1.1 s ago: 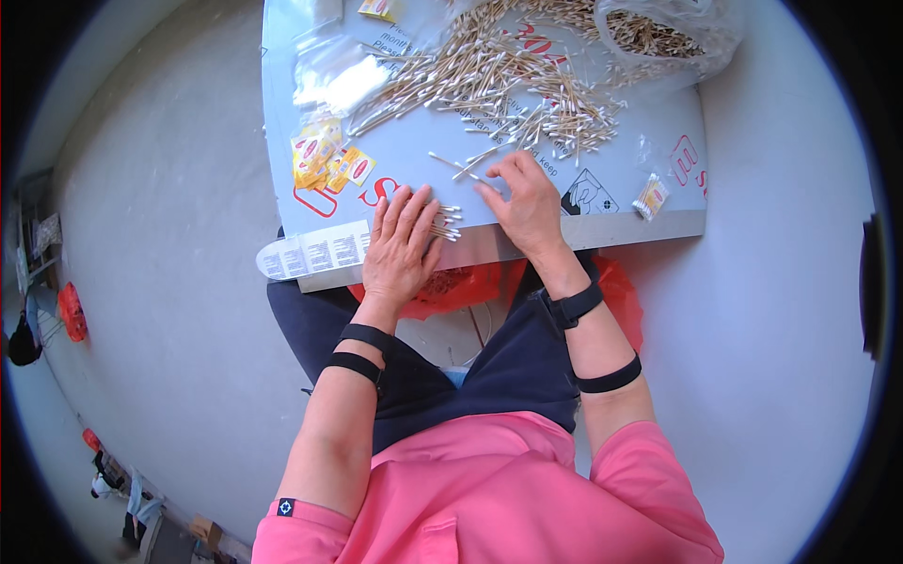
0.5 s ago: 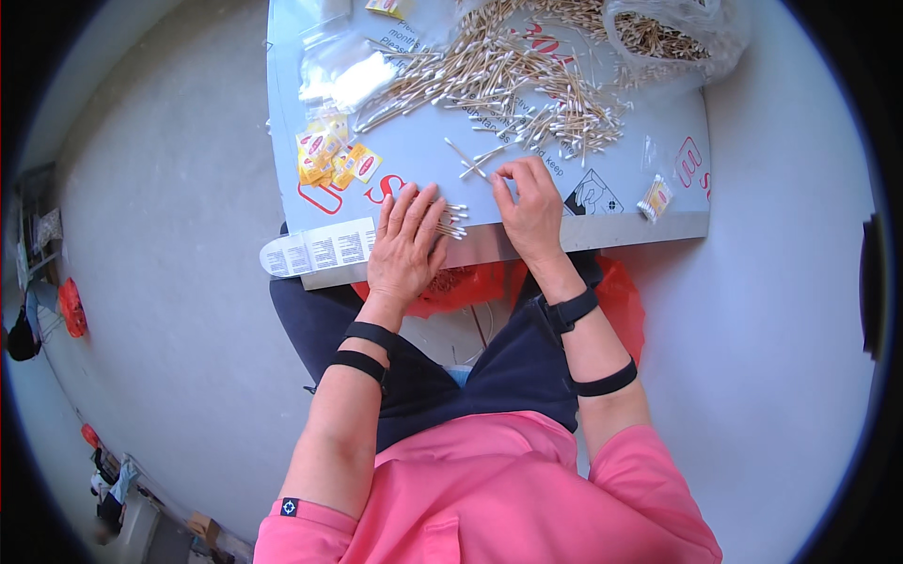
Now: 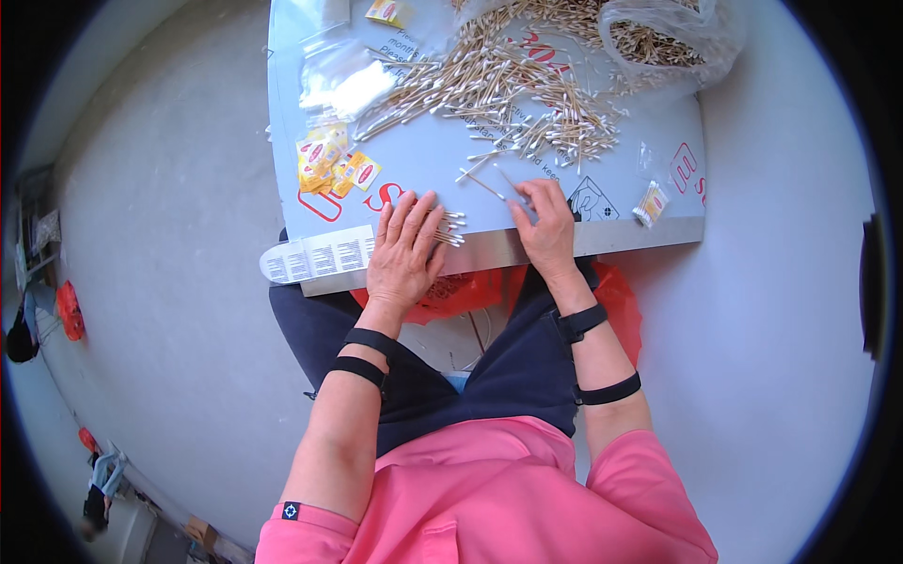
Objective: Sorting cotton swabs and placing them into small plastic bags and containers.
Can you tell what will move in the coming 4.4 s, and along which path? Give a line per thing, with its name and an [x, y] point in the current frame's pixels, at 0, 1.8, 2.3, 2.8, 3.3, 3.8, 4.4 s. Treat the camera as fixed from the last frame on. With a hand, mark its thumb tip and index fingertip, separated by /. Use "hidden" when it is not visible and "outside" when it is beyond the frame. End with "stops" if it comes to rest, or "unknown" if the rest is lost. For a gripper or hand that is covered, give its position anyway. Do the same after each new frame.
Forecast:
single cotton swab: [478, 166] [452, 164] [445, 164] [457, 203] [457, 203] hidden hidden
single cotton swab: hidden hidden hidden hidden [525, 193] [455, 201] [470, 201]
right hand: [514, 201]/[520, 192] [483, 169]/[484, 157] [474, 175]/[470, 165] [488, 143]/[488, 138] [513, 192]/[513, 184] [482, 213]/[489, 208] [496, 215]/[503, 209]

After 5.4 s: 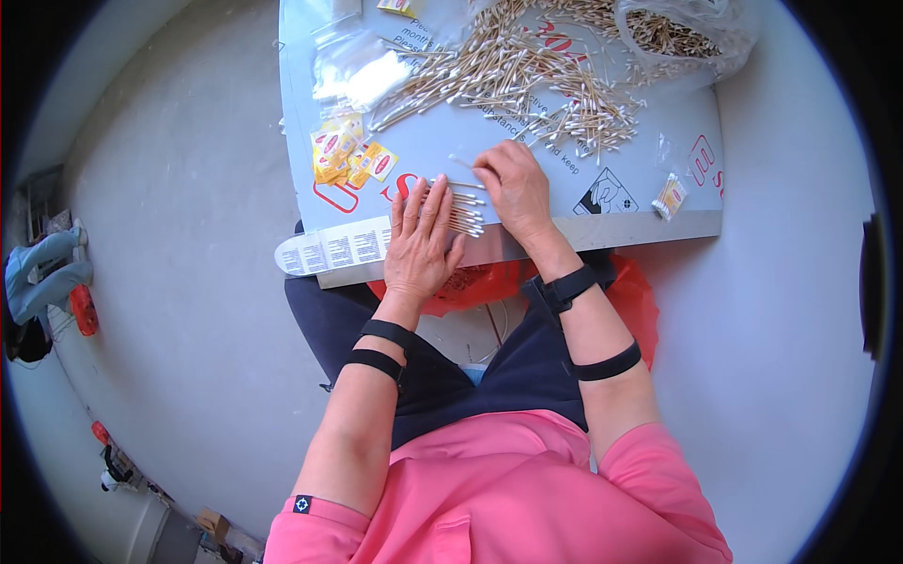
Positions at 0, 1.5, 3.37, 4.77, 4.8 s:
right hand: [480, 171]/[484, 171] [476, 249]/[481, 232] [475, 236]/[485, 218] [474, 195]/[474, 175] [471, 192]/[469, 173]

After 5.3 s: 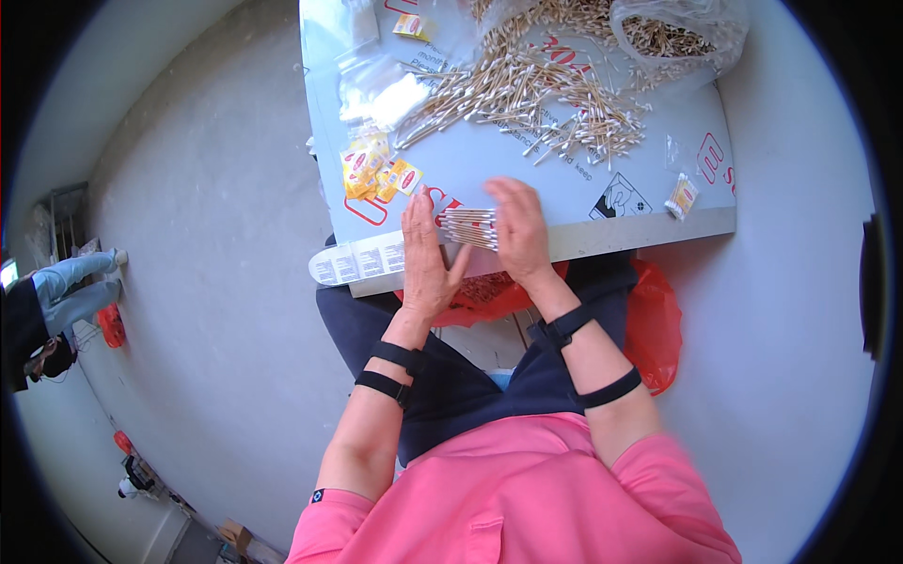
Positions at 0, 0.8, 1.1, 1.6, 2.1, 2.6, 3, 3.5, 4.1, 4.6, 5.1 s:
bunch of cotton swabs: [468, 228] [469, 225] [467, 224] [455, 225] [456, 224] [450, 224] [440, 233] [401, 251] [404, 243] [408, 243] [411, 230]
left hand: [465, 244]/[424, 193] [479, 252]/[450, 189] [470, 234]/[439, 187] [429, 221]/[411, 184] [455, 250]/[437, 190] [429, 217]/[407, 181] [417, 220]/[392, 184] [374, 241]/[353, 211] [348, 299]/[334, 277] [383, 256]/[371, 258] [372, 240]/[373, 237]
right hand: [500, 210]/[490, 187] [517, 218]/[508, 192] [510, 213]/[501, 188] [490, 207]/[482, 181] [510, 217]/[500, 195] [477, 209]/[468, 182] [460, 216]/[450, 190] [440, 226]/[429, 198] [416, 258]/[402, 217] [421, 256]/[407, 221] [428, 243]/[415, 206]

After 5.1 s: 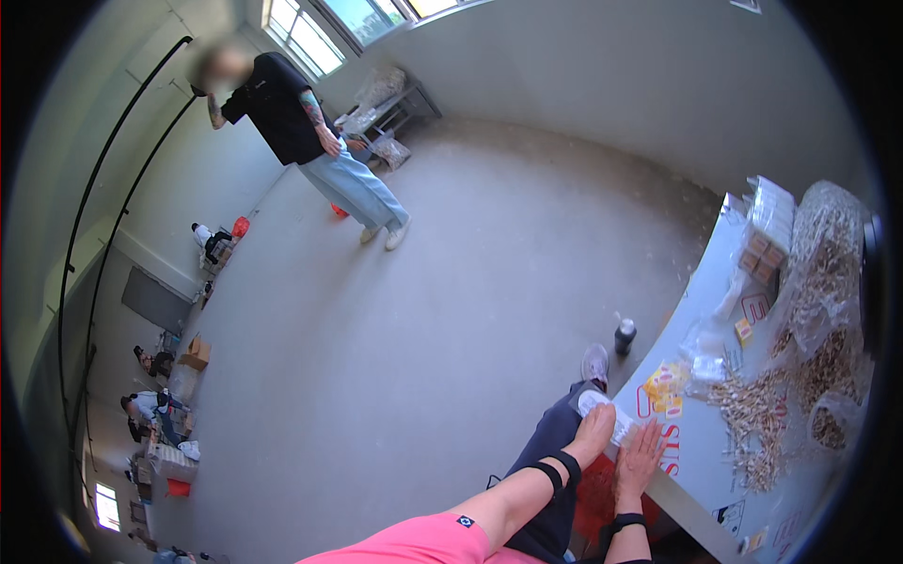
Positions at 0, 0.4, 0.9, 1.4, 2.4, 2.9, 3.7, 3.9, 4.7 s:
bunch of cotton swabs: [625, 434] [625, 432] [624, 433] [621, 433] [605, 436] [605, 436] [605, 437] [608, 435] [600, 437]
left hand: [606, 416]/[607, 415] [603, 419]/[603, 416] [599, 415]/[599, 417] [648, 369]/[658, 345] [721, 284]/[727, 254] [725, 263]/[729, 240] [729, 260]/[735, 234] [706, 265]/[718, 240] [727, 259]/[724, 235]
right hand: [621, 450]/[645, 425] [619, 449]/[642, 424] [617, 449]/[641, 425] [611, 445]/[635, 423] [597, 449]/[623, 427] unknown

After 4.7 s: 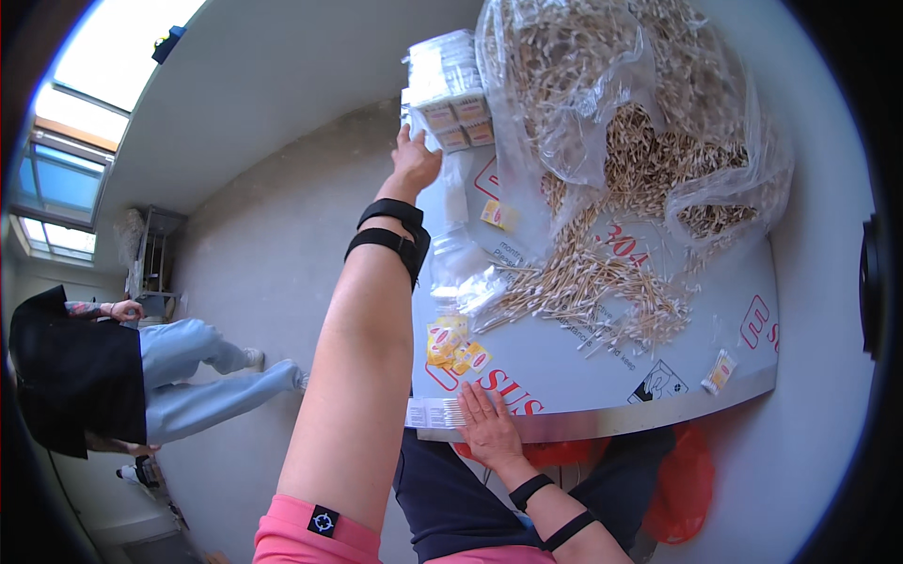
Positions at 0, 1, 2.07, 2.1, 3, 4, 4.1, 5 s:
bunch of cotton swabs: [454, 413] [461, 399] hidden hidden hidden [441, 402] [440, 403] [431, 409]
small clear plastic bag: hidden [397, 376] [413, 402] [412, 402] [410, 401] [402, 403] stops
left hand: [439, 153]/[422, 132] [398, 395]/[399, 379] [435, 402]/[425, 402] [434, 403]/[423, 404] [430, 401]/[426, 405] [391, 402]/[375, 398] [391, 399]/[386, 399] [417, 397]/[424, 390]
right hand: [460, 428]/[462, 394] [467, 411]/[469, 377] unknown

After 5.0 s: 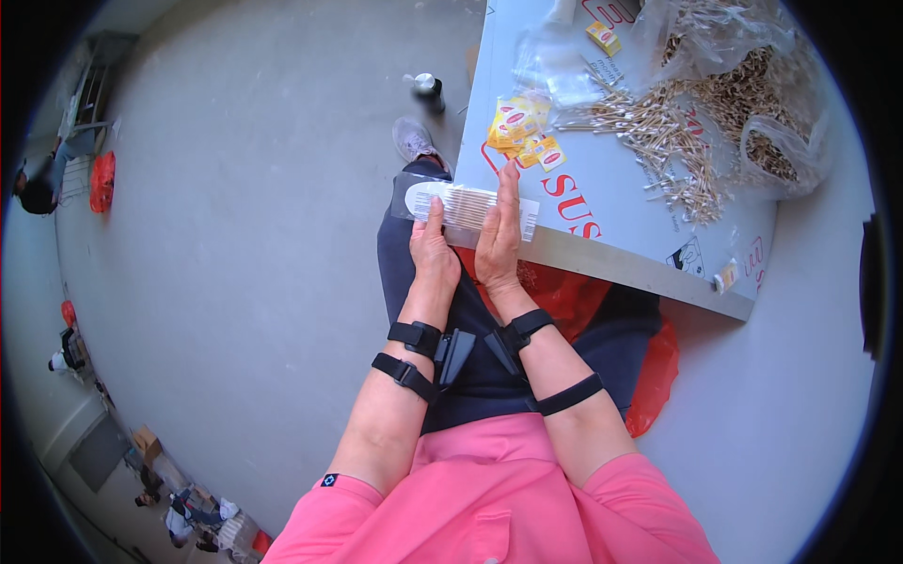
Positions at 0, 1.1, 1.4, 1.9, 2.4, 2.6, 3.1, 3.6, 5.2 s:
bunch of cotton swabs: [467, 207] [458, 207] [458, 207] [459, 203] [452, 201] [450, 201] [457, 205] [459, 206] [450, 203]
yellow paper label: [549, 154] [559, 174] [506, 252] [494, 209] [477, 206] [471, 208] [465, 206] [463, 206] [456, 206]
left hand: [432, 196]/[435, 191] [455, 273]/[454, 255] [489, 256]/[489, 250] [415, 203]/[402, 208] [427, 200]/[428, 198] [428, 200]/[428, 198] [422, 197]/[426, 195] [408, 190]/[421, 185] [438, 194]/[430, 185]
right hand: [493, 206]/[506, 168] [546, 180]/[569, 171] [498, 272]/[514, 235] [499, 211]/[513, 210] [482, 209]/[498, 204] [477, 211]/[492, 203] [484, 202]/[497, 193] [501, 201]/[517, 166] [476, 217]/[492, 178]

